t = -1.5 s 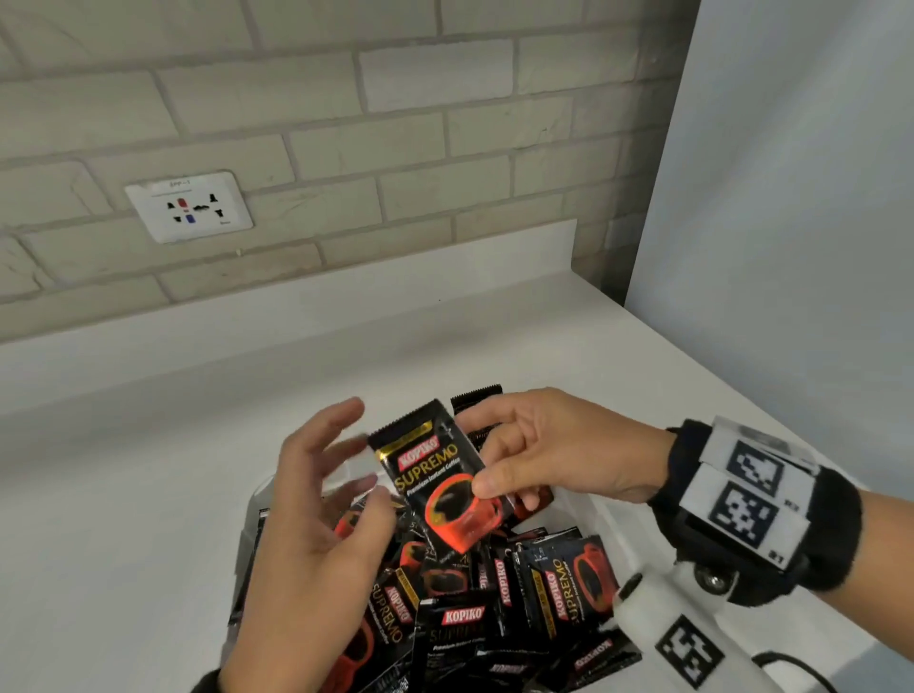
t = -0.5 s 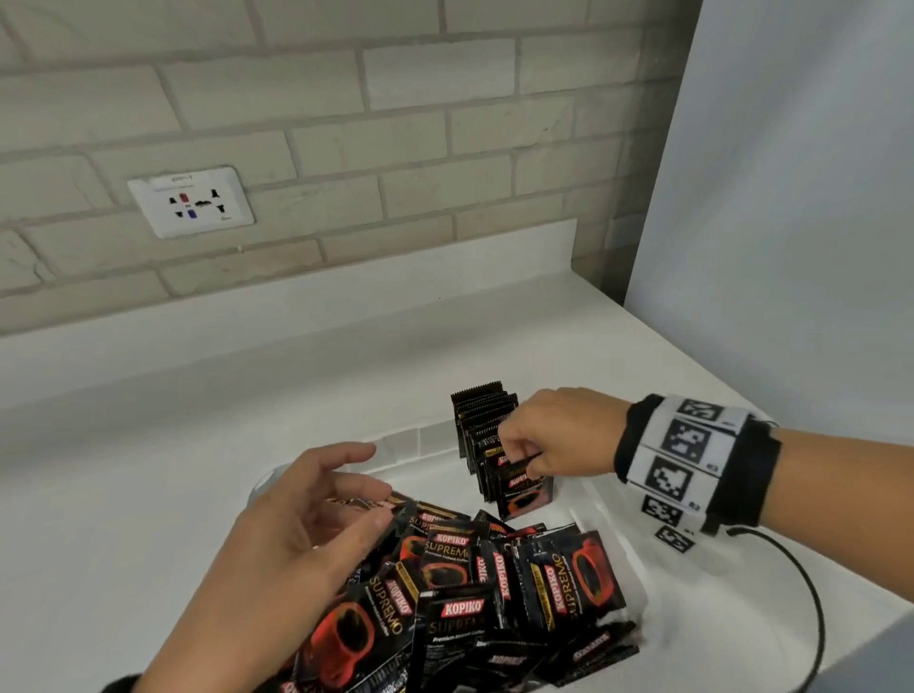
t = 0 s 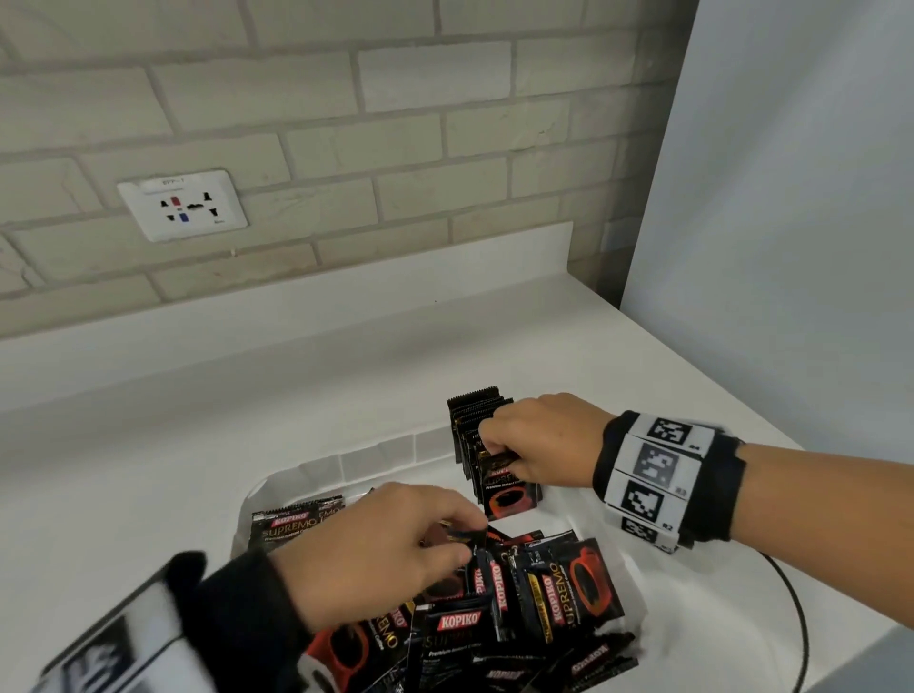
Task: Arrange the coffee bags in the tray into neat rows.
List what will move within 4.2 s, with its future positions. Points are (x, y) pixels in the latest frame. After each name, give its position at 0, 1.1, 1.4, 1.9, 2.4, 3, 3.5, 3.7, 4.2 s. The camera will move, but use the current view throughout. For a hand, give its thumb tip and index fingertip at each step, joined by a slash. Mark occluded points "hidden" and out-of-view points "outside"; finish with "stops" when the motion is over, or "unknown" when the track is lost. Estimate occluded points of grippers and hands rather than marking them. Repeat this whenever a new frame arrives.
bunch of black coffee sachets: (550, 589) (550, 589) (550, 589) (542, 606) (539, 606) (480, 440) (447, 468) (439, 478) (415, 472)
black Kopiko coffee sachet: hidden hidden hidden hidden hidden (510, 453) (460, 506) (463, 520) (508, 503)
heap of loose coffee sachets: (457, 614) (457, 614) (457, 614) (468, 648) (457, 621) (500, 638) stops
left hand: (482, 537)/(507, 513) (492, 505)/(513, 498) (496, 510)/(506, 497) (532, 618)/(549, 518) (412, 654)/(430, 499) (467, 505)/(435, 418) (470, 468)/(500, 452) (467, 492)/(473, 458) (458, 512)/(467, 472)
right hand: (506, 454)/(490, 443) (508, 401)/(511, 380) (535, 410)/(519, 372) (567, 641)/(481, 538) (559, 632)/(541, 568) (459, 476)/(440, 428) (434, 508)/(445, 382) (453, 505)/(490, 393) (506, 490)/(511, 440)

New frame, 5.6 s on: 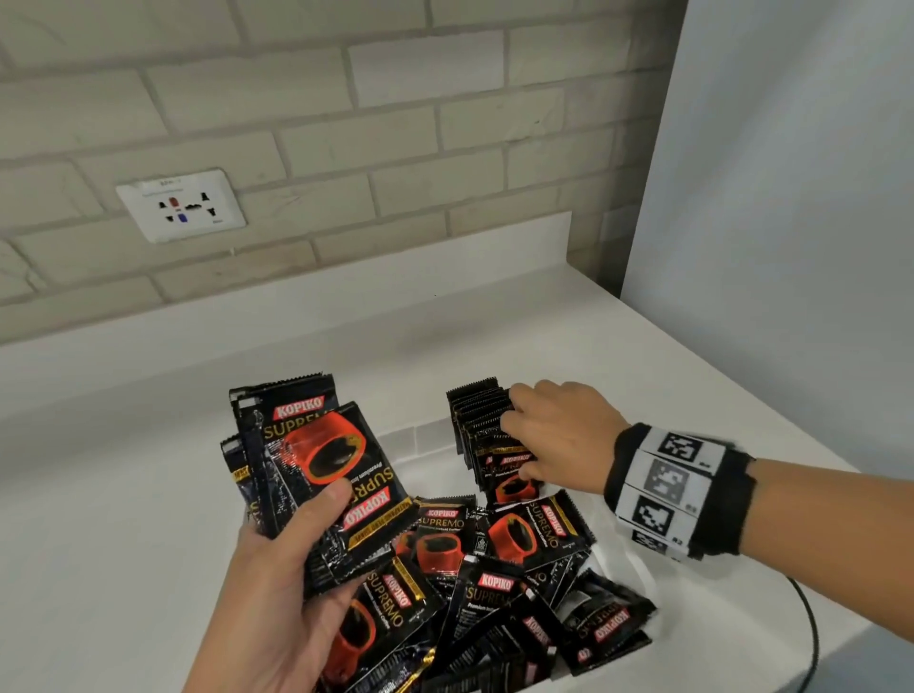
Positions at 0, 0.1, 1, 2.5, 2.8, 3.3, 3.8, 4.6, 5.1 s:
bunch of black coffee sachets: (297, 469) (305, 468) (404, 475) (163, 488) (185, 478) (232, 459) (306, 437) (360, 448) (348, 449)
black Kopiko coffee sachet: (347, 486) (353, 486) (469, 498) (415, 440) (412, 448) (396, 449) stops
pair of black coffee sachets: hidden hidden hidden (248, 523) (262, 518) (304, 499) (397, 468) (505, 449) (457, 459)
left hand: (365, 488)/(330, 446) (355, 486)/(338, 444) (443, 496)/(460, 458) (230, 499)/(230, 469) (246, 502)/(249, 466) (303, 465)/(302, 446) (357, 459)/(387, 452) (385, 468)/(397, 442) (396, 479)/(391, 441)
right hand: (509, 460)/(505, 422) (508, 461)/(500, 416) (456, 482)/(482, 472) (394, 412)/(393, 407) (401, 415)/(400, 401) (327, 383)/(350, 380) (398, 470)/(412, 456) (496, 443)/(531, 448) (438, 445)/(474, 451)

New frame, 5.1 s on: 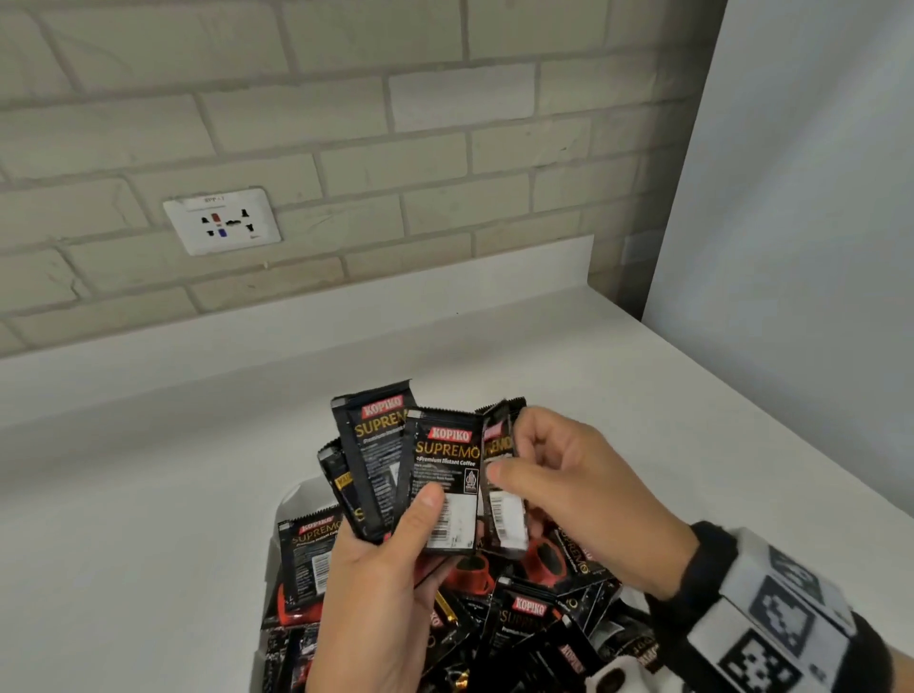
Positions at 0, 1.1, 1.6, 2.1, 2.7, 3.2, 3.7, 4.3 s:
bunch of black coffee sachets: (393, 464) (415, 462) (394, 484) (333, 455) (240, 463) (239, 468) (232, 471) (286, 453)
pair of black coffee sachets: (500, 479) (452, 456) (461, 490) (424, 466) (431, 384) (431, 465) (427, 471) (438, 468)
left hand: (441, 496)/(433, 458) (507, 525)/(494, 456) (449, 526)/(436, 483) (342, 460)/(367, 443) (247, 470)/(272, 472) (245, 457)/(272, 462) (240, 470)/(274, 468) (291, 445)/(322, 432)
right hand: (480, 464)/(518, 471) (436, 427)/(447, 440) (479, 425)/(469, 369) (432, 455)/(394, 395) (422, 357)/(434, 357) (421, 441)/(422, 422) (418, 436)/(425, 435) (433, 423)/(431, 393)

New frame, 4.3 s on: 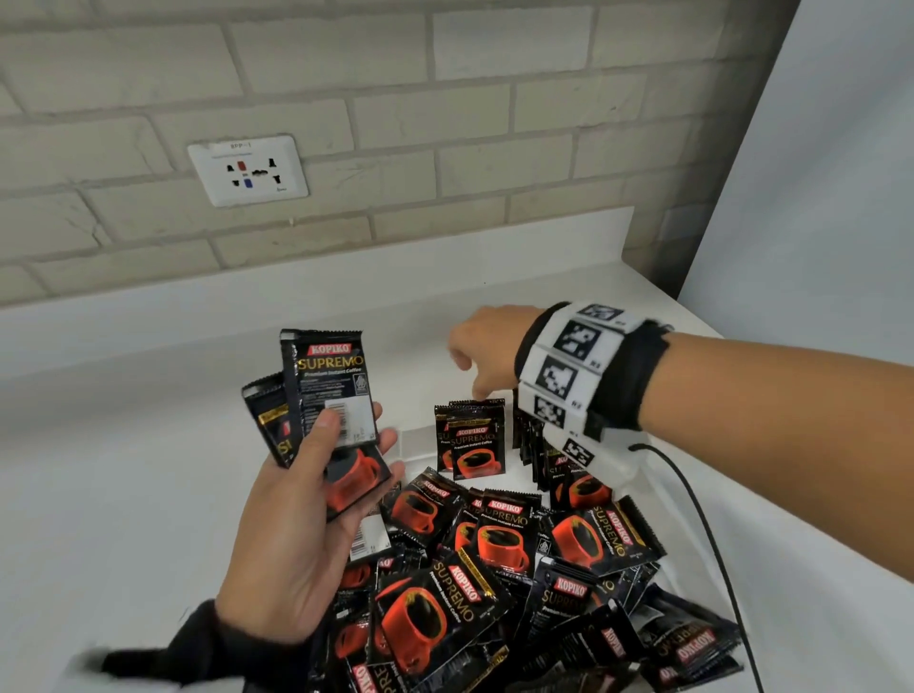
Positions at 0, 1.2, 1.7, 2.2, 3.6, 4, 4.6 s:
bunch of black coffee sachets: (326, 417) (410, 385) (396, 375) (379, 368) (474, 416) (478, 403) (469, 422)
black Kopiko coffee sachet: hidden (483, 501) (482, 508) hidden (595, 409) (512, 432) (543, 448)
left hand: (333, 410)/(361, 398) (419, 380)/(427, 369) (408, 371)/(417, 360) (389, 361)/(398, 349) (492, 388)/(504, 374) (536, 427)/(545, 398) (501, 405)/(520, 410)
right hand: (469, 395)/(466, 364) (478, 412)/(450, 382) (493, 508)/(476, 481) (468, 461)/(465, 455) (580, 393)/(572, 331) (581, 316)/(514, 340) (530, 424)/(553, 407)

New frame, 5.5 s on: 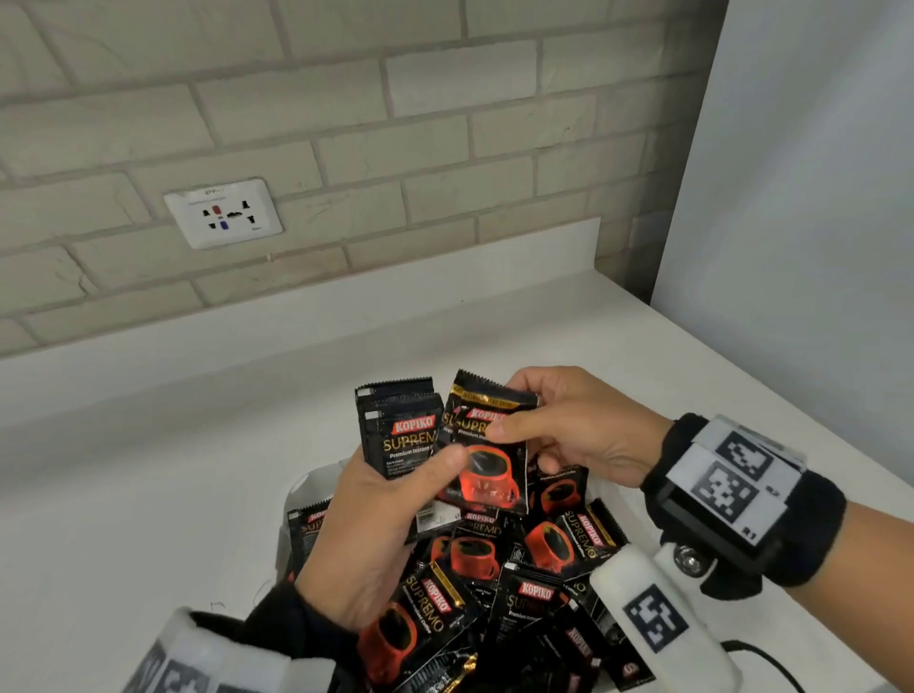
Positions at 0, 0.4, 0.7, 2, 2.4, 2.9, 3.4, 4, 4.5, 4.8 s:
bunch of black coffee sachets: (403, 440) (373, 409) (293, 418) (355, 415) (393, 430) (367, 416) (380, 430) (306, 424) (359, 441) (366, 454)
black Kopiko coffee sachet: (488, 446) (453, 420) (451, 416) hidden (462, 480) (462, 480) (462, 480) (462, 480) hidden hidden
black Kopiko coffee sachet: hidden hidden hidden (413, 428) (485, 398) (503, 398) (457, 450) (458, 429) (453, 469) (454, 468)
left hand: (460, 454)/(465, 425) (433, 440)/(416, 397) (335, 405)/(341, 387) (396, 417)/(402, 399) (395, 416)/(416, 407) (432, 421)/(423, 397) (451, 458)/(440, 417) (363, 417)/(354, 399) (398, 448)/(392, 435) (397, 464)/(402, 465)
right hand: (479, 437)/(492, 416) (443, 401)/(395, 336) (449, 396)/(416, 370) (402, 445)/(422, 416) (480, 415)/(478, 382) (493, 412)/(498, 400) (460, 440)/(442, 406) (462, 415)/(438, 399) (452, 444)/(446, 442) (453, 439)/(441, 429)

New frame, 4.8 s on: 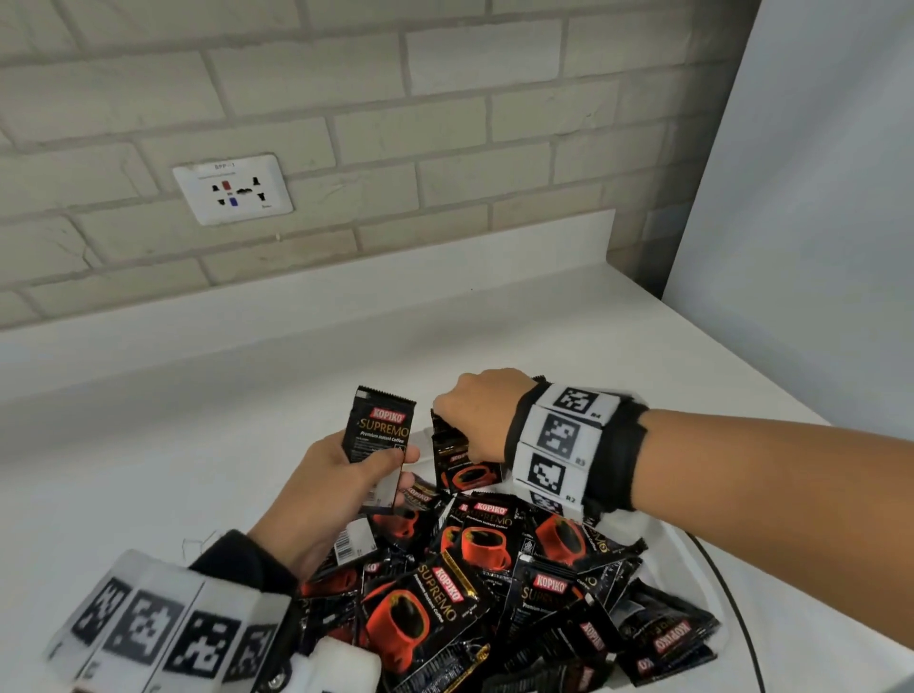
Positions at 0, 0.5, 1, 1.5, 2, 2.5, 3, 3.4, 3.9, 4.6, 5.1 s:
bunch of black coffee sachets: (378, 440) (420, 446) (433, 442) (495, 440) (595, 462) (589, 450) (574, 479) (571, 471) (570, 470) (572, 479) (578, 497)
heap of loose coffee sachets: (493, 589) (493, 589) (493, 589) (493, 589) (493, 589) (493, 589) (528, 612) (536, 617) (549, 623) (559, 626) (564, 647)
left hand: (411, 451)/(414, 452) (439, 444)/(444, 466) (448, 445)/(454, 461) (496, 441)/(525, 443) (554, 436)/(538, 428) (573, 481)/(571, 481) (580, 553)/(581, 528) (600, 553)/(585, 515) (586, 565)/(581, 530) (584, 573)/(576, 527) (641, 611)/(605, 570)
right hand: (466, 428)/(453, 418) (475, 420)/(454, 386) (466, 434)/(441, 395) (512, 428)/(495, 403) (589, 434)/(597, 430) (607, 384)/(602, 376) (579, 450)/(571, 452) (572, 448)/(580, 435) (574, 448)/(608, 447) (570, 443)/(599, 442) (575, 447)/(584, 446)

